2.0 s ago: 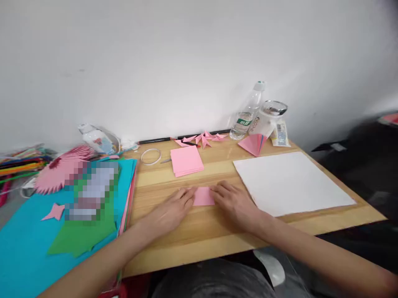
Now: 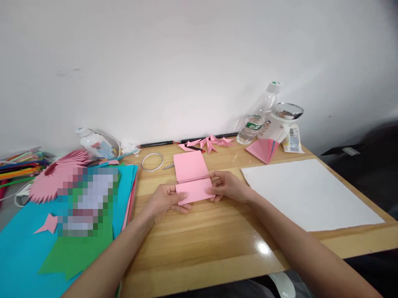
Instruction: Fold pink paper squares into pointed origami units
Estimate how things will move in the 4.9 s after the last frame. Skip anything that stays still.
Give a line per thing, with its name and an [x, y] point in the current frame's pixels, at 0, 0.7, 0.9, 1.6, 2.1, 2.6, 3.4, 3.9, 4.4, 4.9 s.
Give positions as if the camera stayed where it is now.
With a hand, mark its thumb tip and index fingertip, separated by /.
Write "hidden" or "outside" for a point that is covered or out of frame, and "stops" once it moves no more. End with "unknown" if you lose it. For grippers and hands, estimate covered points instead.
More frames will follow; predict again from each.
pink origami paper sheet: [195, 191] [195, 193] [195, 193] [208, 210] [202, 209] [204, 210] [201, 212] [203, 212] [205, 208] [206, 209]
left hand: [192, 195]/[190, 195] [192, 196]/[189, 196] [191, 196]/[189, 198] [205, 211]/[197, 212] [198, 206]/[190, 203] [185, 205]/[188, 210] [185, 216]/[193, 207] [185, 216]/[192, 207] [184, 215]/[191, 210] [200, 220]/[196, 208]
right hand: [206, 192]/[204, 185] [207, 192]/[205, 187] [206, 192]/[205, 188] [203, 202]/[204, 204] [205, 202]/[204, 204] [205, 203]/[204, 204] [199, 208]/[192, 204] unknown

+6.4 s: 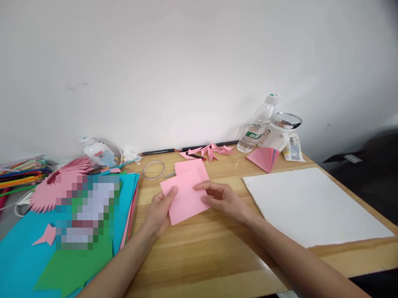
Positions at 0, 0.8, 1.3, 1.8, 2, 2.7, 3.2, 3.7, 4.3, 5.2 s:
pink origami paper sheet: [185, 198] [186, 184] [187, 186] [187, 185] [185, 186] [194, 187] stops
left hand: [181, 189]/[184, 187] [187, 201]/[187, 189] [187, 203]/[188, 198] [189, 199]/[177, 176] [190, 199]/[180, 183] [193, 203]/[193, 195] [189, 198]/[191, 191] [191, 201]/[191, 191] [191, 201]/[190, 193] [188, 199]/[190, 192]
right hand: [202, 200]/[195, 191] [197, 209]/[194, 189] [200, 204]/[200, 197] [197, 205]/[198, 203] [194, 209]/[198, 205] [194, 207]/[194, 190] [195, 209]/[194, 193] [196, 210]/[194, 193] [195, 209]/[195, 190] [195, 209]/[197, 188]

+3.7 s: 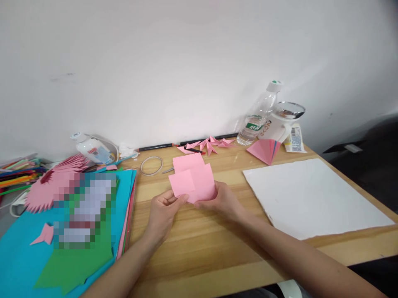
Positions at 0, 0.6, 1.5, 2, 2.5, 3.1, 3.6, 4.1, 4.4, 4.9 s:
right hand: [195, 205]/[192, 189] [193, 204]/[194, 186] [193, 205]/[195, 183] [192, 201]/[201, 176] [196, 203]/[198, 180] [197, 201]/[201, 174] [199, 199]/[198, 178] [197, 200]/[201, 172] [195, 200]/[195, 182] [193, 201]/[194, 182]

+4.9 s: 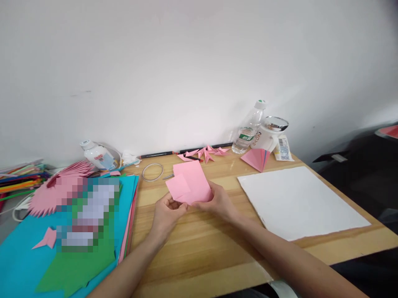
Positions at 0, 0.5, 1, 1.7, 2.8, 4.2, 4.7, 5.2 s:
pink origami paper sheet: [189, 187] [194, 178] [182, 187] [184, 189] [190, 191] [195, 190] [199, 187] [198, 188]
left hand: [189, 205]/[187, 196] [174, 189]/[171, 183] [182, 193]/[183, 191] [185, 194]/[188, 197] [197, 206]/[198, 205] [200, 203]/[198, 203] [201, 206]/[202, 206] [204, 209]/[206, 209]
right hand: [193, 204]/[193, 187] [198, 196]/[198, 184] [199, 191]/[202, 181] [193, 208]/[191, 206] [193, 201]/[201, 177] [196, 197]/[200, 184] [199, 193]/[201, 181] [198, 194]/[202, 182]

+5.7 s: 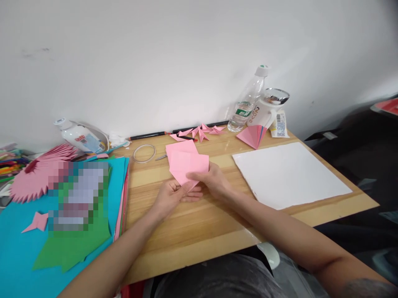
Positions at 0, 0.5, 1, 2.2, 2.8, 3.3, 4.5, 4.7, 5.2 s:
pink origami paper sheet: [188, 167] [183, 166] [181, 164] [182, 165] [177, 161] [183, 167] [180, 162] [174, 166] [175, 176]
left hand: [196, 185]/[198, 186] [191, 181]/[193, 183] [190, 180]/[191, 181] [190, 184]/[189, 185] [183, 178]/[185, 182] [190, 184]/[190, 181] [173, 169]/[175, 169] [161, 164]/[161, 161] [171, 170]/[172, 166]
right hand: [189, 176]/[190, 165] [188, 177]/[188, 166] [190, 174]/[190, 162] [186, 183]/[187, 168] [198, 172]/[195, 153] [188, 178]/[190, 165] [198, 164]/[200, 162] [191, 176]/[185, 176] [184, 192]/[179, 187]

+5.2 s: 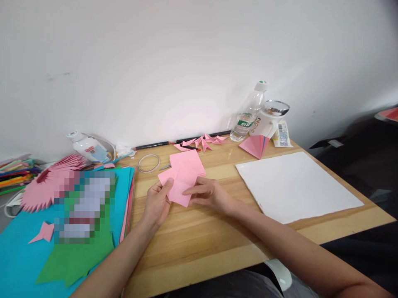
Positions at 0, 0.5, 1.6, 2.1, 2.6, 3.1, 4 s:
pink origami paper sheet: [180, 185] [184, 180] stops
left hand: [176, 179]/[177, 176] [183, 185]/[185, 179] [189, 190]/[188, 185] [192, 196]/[194, 190] [192, 195]/[194, 191] [188, 188]/[192, 191] [194, 197]/[195, 195]
right hand: [189, 202]/[183, 197] [186, 190]/[191, 192] [189, 189]/[191, 187] stops

